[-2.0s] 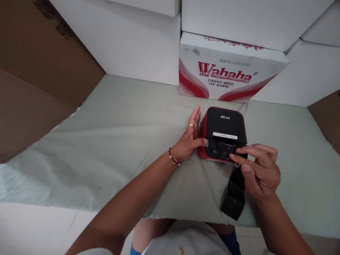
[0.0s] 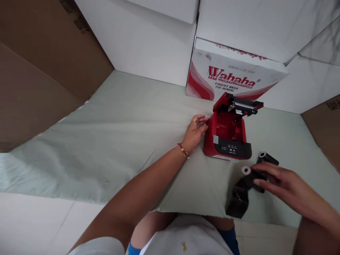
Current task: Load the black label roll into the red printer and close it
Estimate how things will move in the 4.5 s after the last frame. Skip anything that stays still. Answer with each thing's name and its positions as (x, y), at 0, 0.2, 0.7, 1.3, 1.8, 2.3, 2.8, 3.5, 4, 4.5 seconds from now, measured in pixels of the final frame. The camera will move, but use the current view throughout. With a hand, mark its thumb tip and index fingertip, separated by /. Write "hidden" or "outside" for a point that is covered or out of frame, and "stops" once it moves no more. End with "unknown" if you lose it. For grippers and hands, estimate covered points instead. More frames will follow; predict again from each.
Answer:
black label roll: (248, 181) (255, 157) (225, 130) (224, 134) (226, 132) (227, 139) (232, 146) (232, 146) (232, 146) (226, 131)
left hand: (208, 127)/(204, 117) (208, 127)/(205, 116) (209, 127)/(205, 117) (213, 136)/(217, 131) (229, 156)/(235, 156) (228, 154)/(234, 157) (219, 142)/(228, 126) (217, 138)/(205, 106) (216, 137)/(209, 109) (217, 136)/(214, 113)
right hand: (254, 177)/(249, 168) (260, 156)/(252, 145) (228, 125)/(224, 118) (237, 160)/(228, 151) (270, 121)/(266, 113) (270, 122)/(251, 121) (251, 140)/(239, 136) (240, 164)/(233, 154) (246, 126)/(236, 128) (226, 130)/(225, 123)

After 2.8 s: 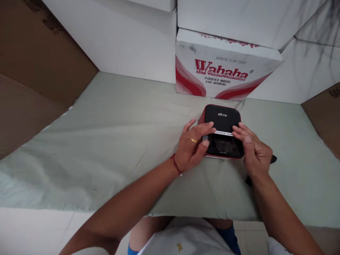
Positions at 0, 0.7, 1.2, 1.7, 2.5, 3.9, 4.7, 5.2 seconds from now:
black label roll: (272, 160) (272, 160) (272, 160) (272, 160) (272, 160) (265, 145) (222, 128) (218, 131)
black label roll: (224, 146) (224, 146) (224, 146) (220, 128) (224, 126) (233, 184) stops
left hand: (208, 143)/(216, 125) (209, 137)/(195, 104) (208, 136)/(200, 106) (209, 135)/(205, 110) (209, 136)/(206, 111) (208, 136)/(206, 111) (209, 136)/(207, 111) (218, 165)/(232, 155)
right hand: (244, 138)/(231, 134) (233, 164)/(224, 154) (236, 123)/(228, 126) (220, 127)/(218, 120) (227, 127)/(223, 119) (243, 147)/(239, 136) (219, 129)/(213, 120) (232, 162)/(219, 159)

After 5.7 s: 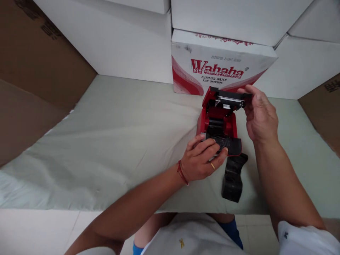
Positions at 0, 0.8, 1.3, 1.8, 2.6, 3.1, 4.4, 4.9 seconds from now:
black label roll: (216, 129) (216, 137) (217, 143) (217, 143) (228, 124) (265, 155) (239, 168) (239, 168)
black label roll: (233, 178) (233, 178) (233, 178) (233, 178) (233, 178) (233, 178) (233, 134) (219, 123)
left hand: (217, 156)/(229, 156) (215, 153)/(221, 141) (204, 139)/(196, 106) (205, 136)/(201, 110) (200, 124)/(198, 118) (203, 125)/(198, 117) stops
right hand: (255, 95)/(244, 86) (240, 132)/(227, 130) (233, 157)/(223, 155) (242, 142)/(227, 142) (225, 126)/(227, 119) (263, 150)/(260, 148) (235, 132)/(231, 122) (217, 121)/(213, 117)

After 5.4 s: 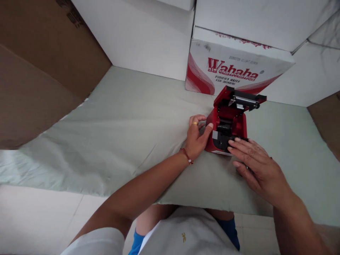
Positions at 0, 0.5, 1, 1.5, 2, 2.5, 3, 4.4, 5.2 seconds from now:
black label roll: (248, 168) (248, 168) (248, 168) (248, 168) (248, 168) (248, 168) (248, 168) (248, 168) (260, 168)
black label roll: (224, 130) (226, 130) (224, 129) (228, 143) (230, 143) (230, 143) (230, 143) (290, 144) (233, 175)
left hand: (211, 123)/(206, 119) (229, 155)/(237, 154) (223, 157)/(233, 157) (223, 156)/(233, 157) (217, 138)/(227, 124) (217, 134)/(209, 108) (216, 135)/(207, 103) (216, 132)/(214, 109) (216, 133)/(213, 109)
right hand: (235, 162)/(226, 150) (240, 166)/(230, 151) (268, 100)/(254, 89) (254, 144)/(253, 118) (243, 142)/(240, 126) (245, 155)/(232, 145) (240, 151)/(235, 144) (283, 144)/(278, 140) (270, 166)/(272, 168)

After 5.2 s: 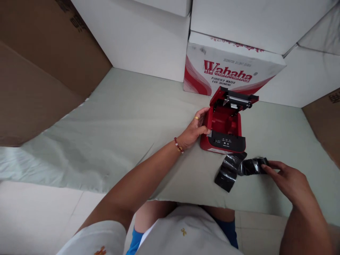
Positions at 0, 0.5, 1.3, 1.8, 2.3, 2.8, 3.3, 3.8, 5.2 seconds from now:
black label roll: (255, 166) (243, 153) (221, 125) (223, 126) (223, 126) (223, 138) (224, 139) (225, 141) (249, 129)
left hand: (211, 132)/(210, 109) (211, 131)/(210, 109) (213, 131)/(211, 109) (219, 154)/(228, 141) (224, 150)/(229, 148) (226, 150)/(234, 149) (220, 149)/(231, 135) (210, 132)/(206, 105) (211, 131)/(210, 110)

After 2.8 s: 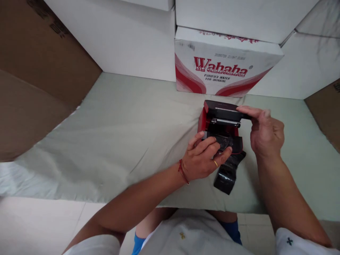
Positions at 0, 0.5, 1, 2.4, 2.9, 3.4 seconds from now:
black label roll: (219, 139) (220, 141) (221, 143) (244, 129) (263, 166) (250, 172)
black label roll: (227, 174) (227, 174) (227, 174) (227, 174) (227, 174) (268, 172)
left hand: (223, 152)/(231, 150) (216, 152)/(226, 137) (205, 133)/(200, 105) (206, 132)/(205, 109) (204, 127)/(205, 110) (202, 123)/(202, 112)
right hand: (264, 110)/(236, 110) (237, 134)/(226, 131) (243, 151)/(227, 147) (242, 134)/(247, 125) (259, 151)/(260, 148) (272, 174)/(260, 161)

